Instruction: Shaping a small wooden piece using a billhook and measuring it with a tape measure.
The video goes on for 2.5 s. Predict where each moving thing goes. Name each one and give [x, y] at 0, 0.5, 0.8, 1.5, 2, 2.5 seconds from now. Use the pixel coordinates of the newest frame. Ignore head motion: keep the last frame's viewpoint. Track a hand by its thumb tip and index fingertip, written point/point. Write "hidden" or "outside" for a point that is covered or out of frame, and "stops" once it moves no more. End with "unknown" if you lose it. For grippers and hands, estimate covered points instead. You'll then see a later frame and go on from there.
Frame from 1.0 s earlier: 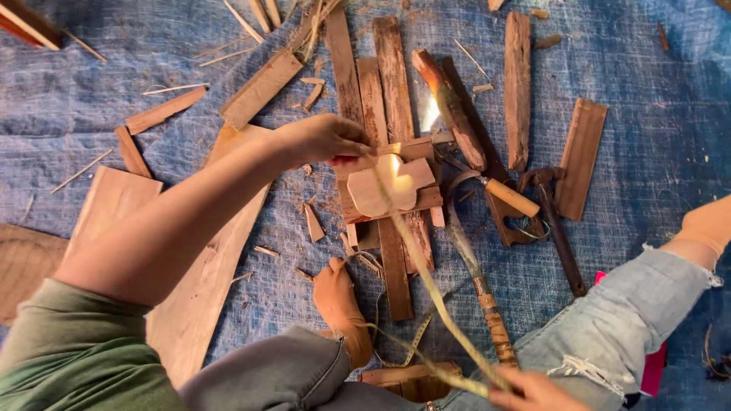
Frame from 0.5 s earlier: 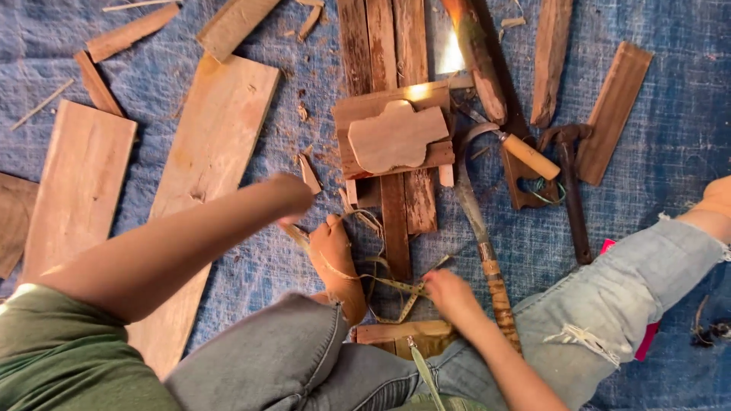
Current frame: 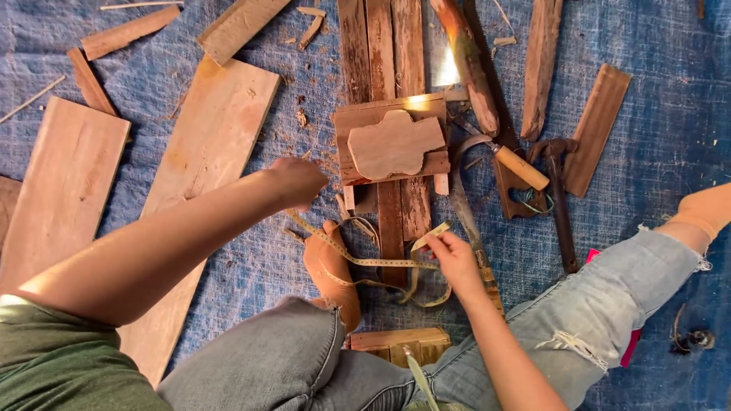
yellow tape measure: [375, 263] [377, 274] [365, 261] [380, 278] [392, 271] [388, 263]
left hand: [303, 205]/[312, 192] [398, 212]/[406, 206] [292, 149]/[300, 146] [370, 185]/[367, 187] [409, 160]/[414, 159] [408, 188]/[412, 184]
right hand: [426, 238]/[425, 248] [408, 232]/[403, 239] [410, 284]/[412, 275] [400, 202]/[387, 187] [422, 196]/[417, 185] [436, 205]/[427, 186]

